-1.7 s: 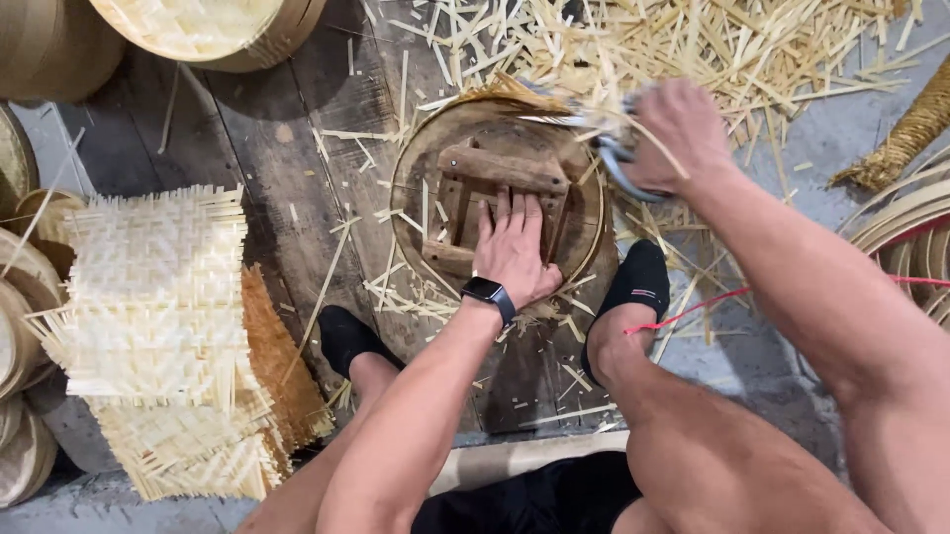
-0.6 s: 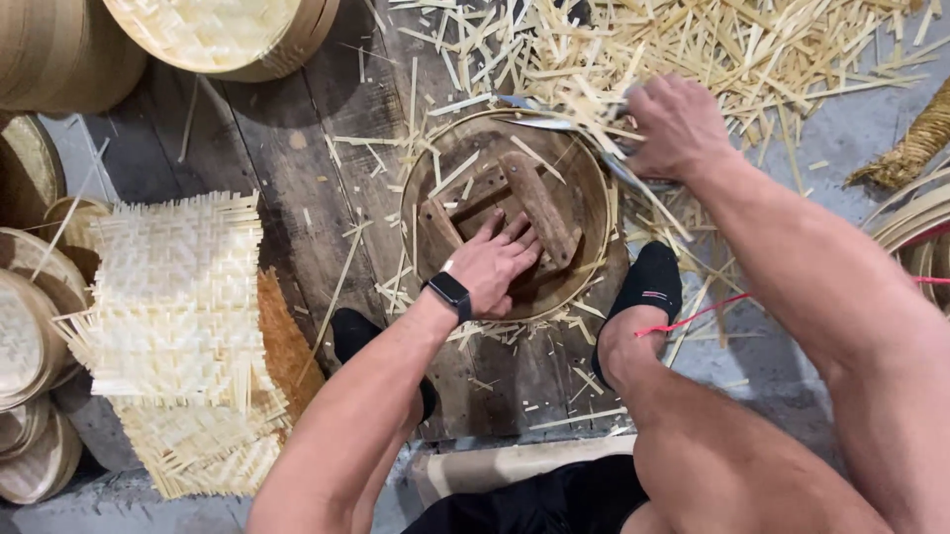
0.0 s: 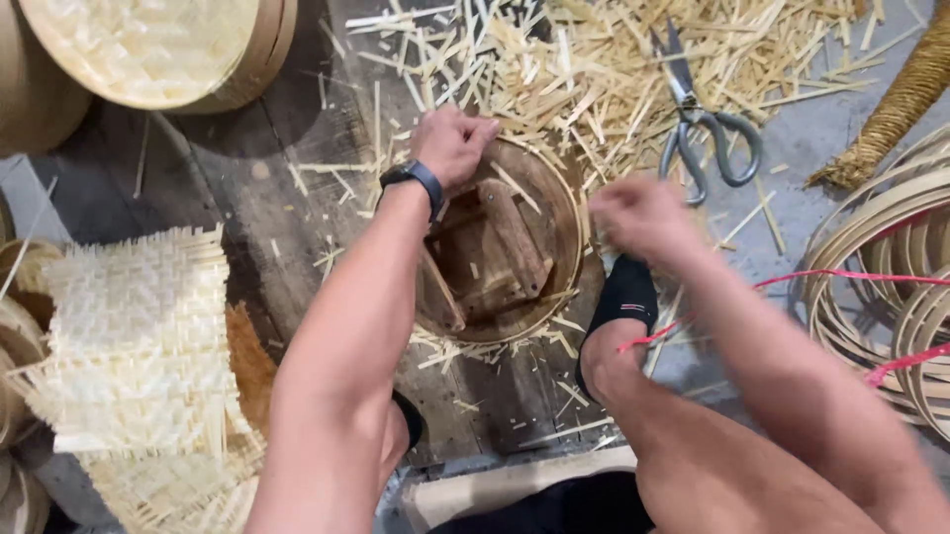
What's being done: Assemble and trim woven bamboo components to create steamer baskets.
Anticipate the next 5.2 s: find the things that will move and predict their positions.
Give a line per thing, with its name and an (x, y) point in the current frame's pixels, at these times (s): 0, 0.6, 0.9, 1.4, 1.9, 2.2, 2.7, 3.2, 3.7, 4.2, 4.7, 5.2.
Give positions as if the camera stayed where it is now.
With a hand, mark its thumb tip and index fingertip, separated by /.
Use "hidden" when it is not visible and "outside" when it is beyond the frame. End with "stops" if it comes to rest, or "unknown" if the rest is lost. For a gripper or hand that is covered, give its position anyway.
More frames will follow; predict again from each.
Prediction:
round wooden mold: (487, 242) (476, 230) (479, 227) (485, 212) (482, 182) (441, 191) (599, 228) (594, 200) (542, 196) (488, 192) stops
round woven bamboo tray: (487, 242) (472, 231) (462, 237) (454, 235) (467, 210) (390, 287) (124, 431) (398, 247) (450, 211) (51, 85) outside outside
left hand: (490, 122)/(488, 132) (398, 154)/(384, 179) (388, 186)/(382, 188) (395, 273)/(403, 285) (457, 293)/(450, 301) (415, 298)/(376, 282) (294, 228)/(309, 205) (283, 128)/(313, 154) (539, 319)/(530, 258) (319, 158)/(332, 139) (205, 71)/(218, 37) (218, 76)/(226, 40)
right hand: (593, 207)/(596, 208) (570, 247)/(579, 248) (570, 246)/(575, 242) (570, 252)/(573, 245) (580, 222)/(590, 222) (501, 229)/(525, 169) (628, 190)/(577, 180) (630, 204)/(594, 201) (590, 192)/(600, 170) (593, 273)/(591, 265) (592, 276)/(590, 266) (587, 277)/(588, 267)

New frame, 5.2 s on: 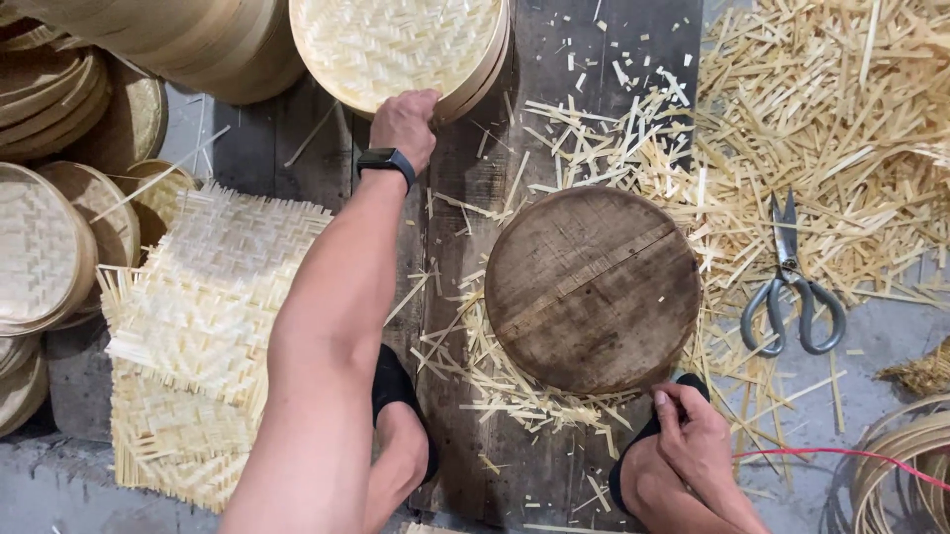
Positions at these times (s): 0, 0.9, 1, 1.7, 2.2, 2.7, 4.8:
round woven bamboo tray: (396, 30) (428, 153) stops
woven bamboo mat: (215, 289) (94, 260) (162, 251) (604, 293) (628, 299) (603, 294) (593, 274)
left hand: (417, 118)/(438, 95) (128, 284)/(105, 239) (237, 389)/(197, 282) (499, 296)/(487, 288) (548, 351)/(542, 353) (494, 294)/(480, 283) (395, 273)/(353, 249)
right hand: (660, 395)/(661, 387) (674, 386)/(676, 381) (692, 372)/(688, 375) (703, 341)/(712, 330) (590, 373)/(599, 316) (595, 376)/(607, 319) outside

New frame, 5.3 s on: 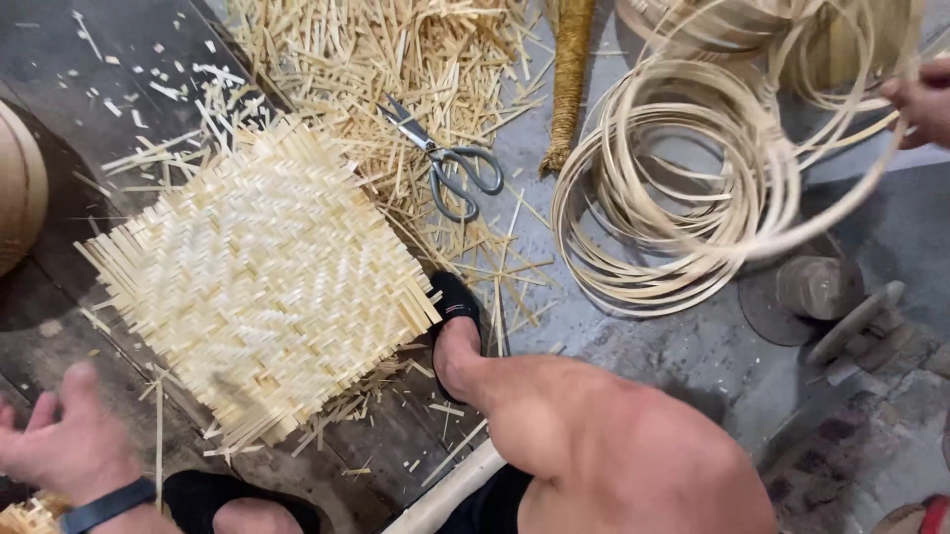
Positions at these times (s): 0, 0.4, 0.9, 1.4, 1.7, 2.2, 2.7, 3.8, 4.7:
woven bamboo mat: (261, 282) (261, 282) (261, 282) (261, 282) (261, 282) (261, 282) (261, 282) (271, 246) (291, 266)
thin bamboo hoop: (779, 119) outside (223, 254) (171, 277) (245, 262) (277, 265) (283, 269) (289, 253) (302, 267)
left hand: (93, 380)/(4, 402) (345, 174)/(361, 161) outside/(72, 306) (6, 370)/(60, 366) (150, 333)/(129, 323) (191, 337)/(184, 338) (202, 340)/(189, 339) (202, 189)/(206, 184) (225, 192)/(237, 209)
right hand: (876, 91)/(879, 96) (583, 58)/(595, 55) (215, 18)/(271, 93) (273, 167)/(275, 168) (323, 200)/(326, 184) (342, 192)/(339, 184) (344, 196)/(347, 190) (308, 376)/(261, 332) (272, 160)/(303, 180)

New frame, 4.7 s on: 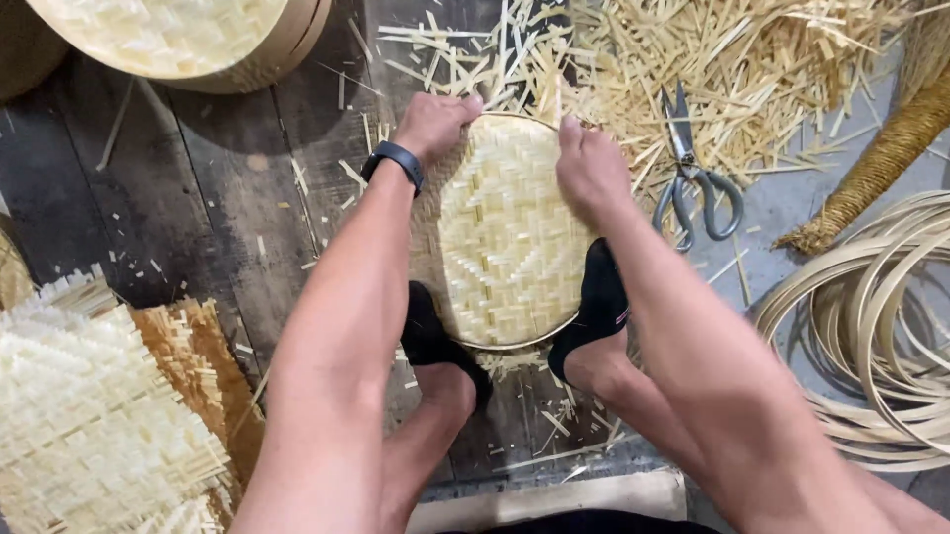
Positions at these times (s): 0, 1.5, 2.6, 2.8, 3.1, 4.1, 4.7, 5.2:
large metal scissors: (689, 171) (689, 171) (668, 186) (655, 201) (640, 246) (596, 193) (608, 194) (603, 188)
round wooden mold: hidden hidden (507, 256) (495, 258) (488, 240) (486, 237) (479, 246) (483, 239)
woven bamboo mat: (508, 230) (491, 248) (517, 255) (504, 257) (497, 239) (497, 235) (489, 244) (493, 237)
thin bamboo hoop: (508, 230) (482, 240) (507, 256) (495, 258) (488, 240) (486, 237) (479, 246) (483, 239)
left hand: (481, 107)/(475, 127) (353, 218)/(381, 211) (522, 237)/(448, 204) (548, 224)/(451, 200) (555, 256)/(529, 192) (524, 294)/(548, 222) (492, 319)/(539, 257) (533, 306)/(508, 235)
right hand: (570, 113)/(573, 145) (595, 239)/(597, 235) (664, 228)/(695, 204) (647, 250)/(668, 234) (624, 264)/(655, 245) (596, 202)/(629, 182) (614, 195)/(629, 182) (628, 200)/(640, 192)

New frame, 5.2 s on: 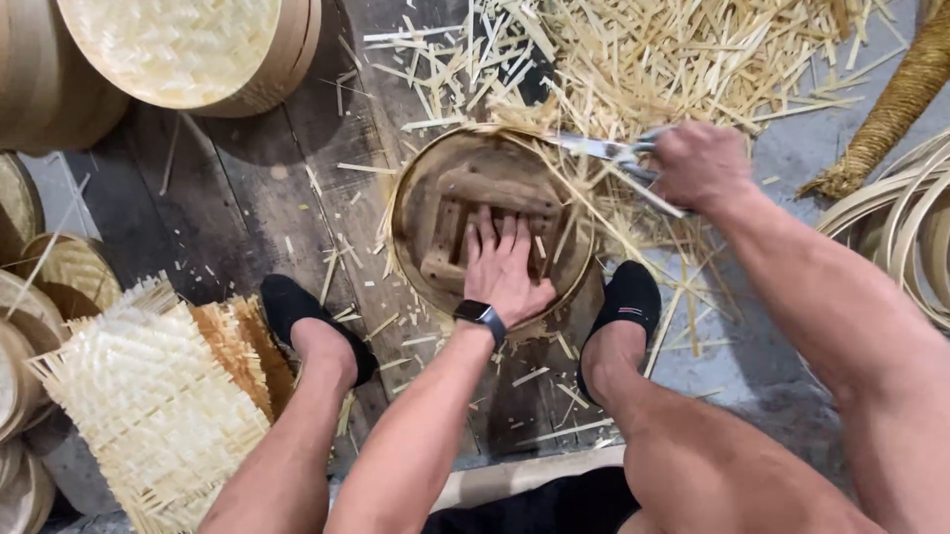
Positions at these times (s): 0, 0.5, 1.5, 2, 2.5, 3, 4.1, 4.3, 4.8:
large metal scissors: (620, 154) (621, 160) (614, 158) (597, 154) (624, 151) (624, 158) (573, 147) (599, 145) (692, 137)
round wooden mold: (493, 223) (495, 224) (485, 225) (487, 227) (481, 232) (495, 225) (495, 236) (491, 238) (498, 248)
thin bamboo hoop: (493, 223) (495, 224) (485, 225) (487, 227) (481, 231) (495, 225) (494, 236) (491, 237) (498, 247)
left hand: (549, 283)/(518, 216) (520, 308)/(523, 233) (538, 262)/(501, 189) (521, 287)/(527, 211) (542, 229)/(470, 208) (545, 281)/(511, 214) (484, 313)/(520, 247) (474, 314)/(518, 255) (517, 153)/(512, 147)
right hand: (651, 162)/(667, 152) (648, 171)/(668, 155) (634, 170)/(654, 149) (615, 170)/(639, 143) (637, 178)/(675, 160) (637, 175)/(665, 151) (588, 170)/(626, 132) (623, 161)/(657, 158) (605, 213)/(611, 210)

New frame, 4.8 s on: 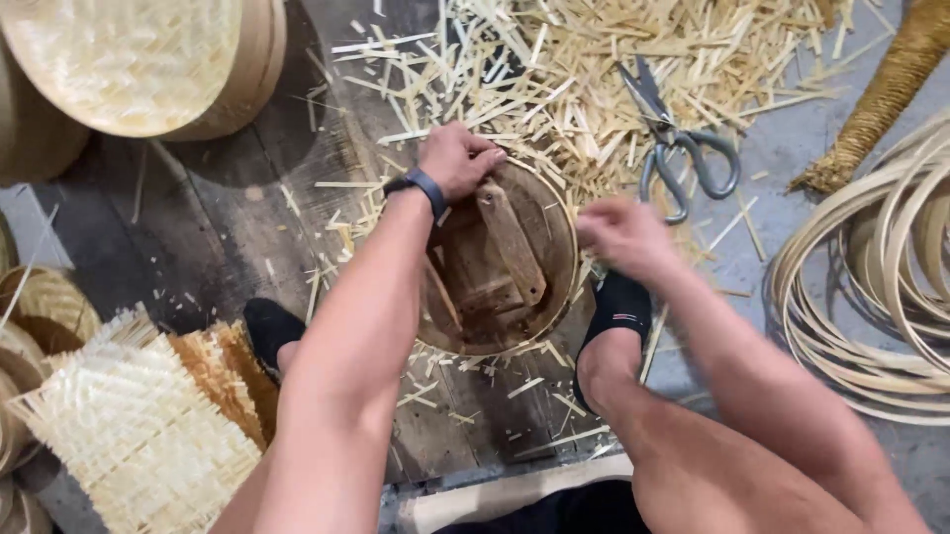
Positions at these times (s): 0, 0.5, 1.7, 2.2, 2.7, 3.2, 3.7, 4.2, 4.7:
round wooden mold: (482, 255) (476, 251) (484, 221) (513, 201) (574, 234) (494, 227) stops
woven bamboo mat: hidden hidden hidden (479, 181) (339, 169) (453, 205) (412, 105) (115, 0) (125, 11)
thin bamboo hoop: (482, 255) (476, 251) (480, 225) (483, 183) (339, 169) (453, 205) (412, 105) (115, 0) (125, 11)
left hand: (498, 159)/(493, 153) (446, 155)/(430, 158) (451, 315)/(444, 314) (451, 297)/(414, 246) (169, 205)/(217, 242) (380, 181)/(347, 170) (414, 243)/(430, 224) (193, 90)/(207, 58) (222, 108)/(185, 71)
right hand: (590, 217)/(595, 214) (567, 252)/(574, 252) (577, 260)/(589, 252) (588, 186)/(529, 183) (626, 226)/(586, 208) (612, 267)/(591, 273) (607, 266)/(598, 274) stops

